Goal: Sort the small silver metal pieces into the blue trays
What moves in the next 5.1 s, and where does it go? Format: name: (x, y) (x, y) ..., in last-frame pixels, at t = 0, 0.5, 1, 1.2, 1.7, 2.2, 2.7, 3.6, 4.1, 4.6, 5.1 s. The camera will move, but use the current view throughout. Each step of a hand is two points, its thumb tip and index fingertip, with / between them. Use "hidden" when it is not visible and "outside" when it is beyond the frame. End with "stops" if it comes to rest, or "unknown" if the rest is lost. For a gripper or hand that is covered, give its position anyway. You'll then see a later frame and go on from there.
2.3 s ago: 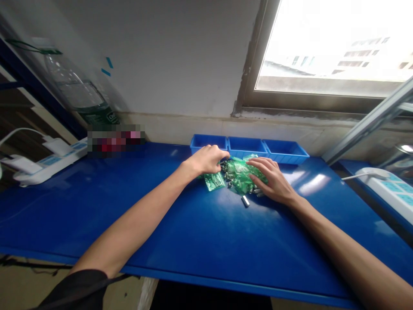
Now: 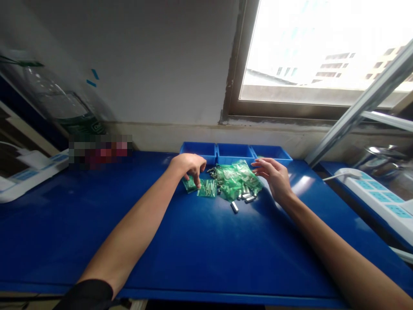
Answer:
small green plastic parts bag: (190, 183) (198, 177) (224, 167) (233, 165) hidden hidden hidden hidden hidden hidden hidden
small green plastic parts bag: (207, 189) (207, 189) (207, 189) (207, 189) (207, 189) (209, 188) (217, 175) (250, 166) hidden hidden hidden
small green plastic parts bag: hidden hidden hidden hidden hidden hidden hidden hidden hidden (230, 157) (243, 166)
left hand: (201, 193)/(203, 174) (203, 173)/(207, 167) (225, 160)/(229, 154) (232, 161)/(233, 156) (215, 178)/(213, 172) (204, 194)/(201, 183) (207, 178)/(206, 174) (242, 163)/(241, 156) (226, 168)/(234, 164) (231, 154)/(239, 145) (240, 161)/(242, 152)
right hand: (259, 160)/(257, 161) (260, 161)/(257, 162) (245, 176)/(244, 170) (242, 178)/(242, 173) (258, 164)/(254, 169) (264, 161)/(265, 151) (258, 164)/(257, 159) (263, 162)/(257, 170) (266, 160)/(264, 154) (257, 166)/(254, 161) (261, 163)/(256, 165)

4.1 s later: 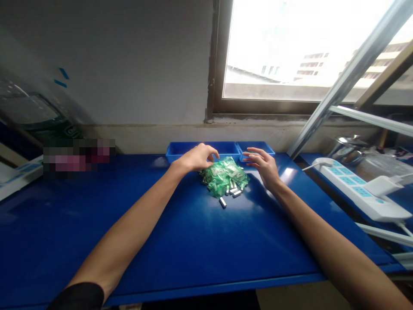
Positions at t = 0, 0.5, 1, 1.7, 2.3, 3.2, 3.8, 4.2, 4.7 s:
small green plastic parts bag: hidden (214, 155) (228, 163) hidden hidden hidden hidden hidden hidden
small green plastic parts bag: hidden hidden hidden hidden hidden hidden hidden (236, 169) (237, 161)
left hand: (212, 166)/(220, 161) (215, 152)/(223, 143) (224, 158)/(226, 150) (229, 174)/(230, 162) (222, 158)/(225, 153) (237, 164)/(232, 163) (234, 177)/(243, 165) (234, 169)/(239, 165) (232, 156)/(232, 154)
right hand: (249, 156)/(247, 150) (241, 162)/(238, 157) (244, 159)/(239, 161) (244, 159)/(244, 151) (242, 161)/(241, 155) (252, 154)/(251, 147) (246, 158)/(245, 153) (243, 159)/(242, 155) (244, 160)/(243, 157)

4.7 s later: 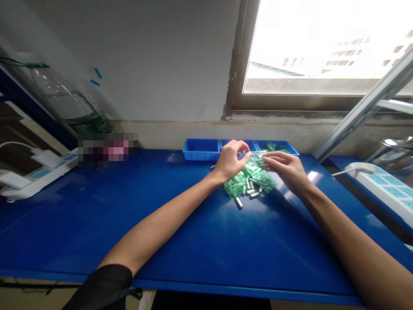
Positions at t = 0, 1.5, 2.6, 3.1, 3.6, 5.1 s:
small green plastic parts bag: (267, 183) (272, 181) (266, 149) hidden hidden hidden
small green plastic parts bag: hidden hidden (234, 185) (237, 185) (240, 188) (256, 205)
left hand: (252, 155)/(251, 153) (259, 183)/(257, 187) (249, 171)/(245, 166) (225, 191)/(234, 176) (229, 194)/(245, 180) unknown
right hand: (265, 159)/(264, 156) (272, 157)/(270, 152) (270, 155)/(274, 147) (268, 157)/(266, 152) (266, 158)/(264, 154) (264, 160)/(261, 156)

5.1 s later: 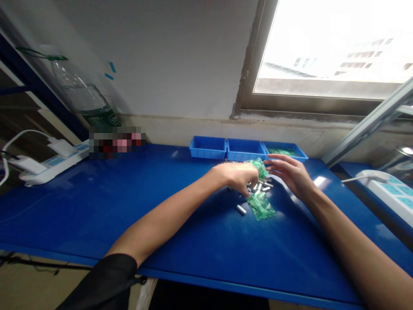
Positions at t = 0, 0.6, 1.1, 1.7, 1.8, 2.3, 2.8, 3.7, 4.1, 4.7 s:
small green plastic parts bag: (261, 206) (258, 204) (258, 188) (263, 173) (265, 171) (281, 150) stops
small silver metal cylinder: (241, 209) (249, 212) (251, 188) hidden hidden hidden hidden hidden hidden hidden
right hand: (272, 161)/(269, 157) (266, 212)/(261, 195) (260, 199)/(264, 188) (268, 180)/(267, 180) (269, 179)/(267, 177) (286, 156)/(287, 150) (264, 184)/(267, 180) (257, 188)/(261, 186) (260, 179)/(265, 181) (259, 177)/(261, 179)

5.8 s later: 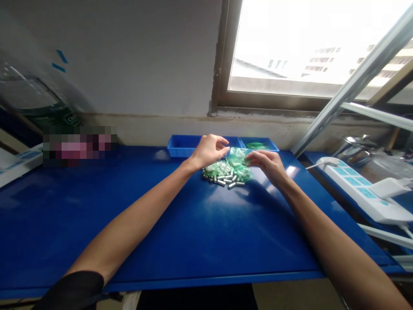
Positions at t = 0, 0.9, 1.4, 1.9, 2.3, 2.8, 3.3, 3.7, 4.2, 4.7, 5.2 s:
small green plastic parts bag: (238, 157) (257, 142) (257, 142) (257, 142) hidden hidden hidden hidden hidden hidden hidden
small silver metal cylinder: hidden hidden hidden hidden (226, 184) (231, 167) (219, 147) (219, 147) hidden hidden hidden
small silver metal cylinder: hidden hidden hidden (219, 183) (219, 183) (219, 183) (220, 185) (220, 165) (220, 143) hidden hidden
left hand: (229, 151)/(230, 147) (229, 187)/(228, 188) (225, 156)/(224, 155) (217, 149)/(219, 148) (218, 165)/(218, 165) (214, 167)/(214, 166) (220, 188)/(222, 184) (224, 184)/(223, 185) (222, 145)/(221, 143) (228, 152)/(229, 151) (229, 152)/(229, 152)
right hand: (252, 152)/(247, 158) (250, 154)/(249, 156) (241, 161)/(241, 163) (237, 165)/(236, 166) (229, 185)/(227, 186) (230, 168)/(232, 166) (231, 152)/(232, 149) (237, 155)/(237, 155) (237, 171)/(239, 170) (241, 185)/(237, 184) (237, 186)/(234, 187)

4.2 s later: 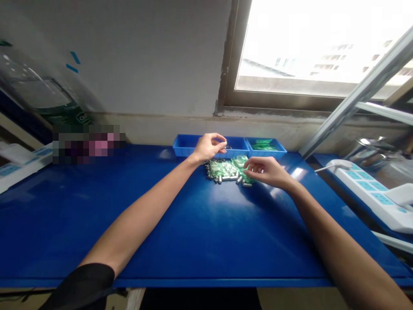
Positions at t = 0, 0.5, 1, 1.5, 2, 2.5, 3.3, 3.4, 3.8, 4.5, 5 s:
small green plastic parts bag: (247, 177) (247, 177) (247, 177) (247, 177) (247, 177) (248, 173) (254, 164) (257, 157) (265, 144) stops
small silver metal cylinder: (247, 184) (244, 185) (241, 186) (237, 159) hidden hidden hidden hidden hidden hidden hidden
left hand: (228, 145)/(226, 143) (234, 152)/(235, 151) (235, 152)/(235, 152) (227, 159)/(226, 158) (228, 162)/(228, 162) (231, 162)/(230, 162) (237, 166)/(239, 165) (237, 165)/(239, 165) (242, 169)/(246, 166) (234, 162)/(235, 161) (235, 163)/(235, 154)
right hand: (243, 172)/(245, 170) (247, 186)/(242, 185) (243, 187)/(240, 188) (240, 159)/(239, 155) (242, 163)/(248, 158) (243, 165)/(247, 155) (255, 159)/(259, 161) (262, 153)/(263, 154) (266, 150)/(269, 145) (255, 154)/(254, 156) (245, 157)/(248, 158)

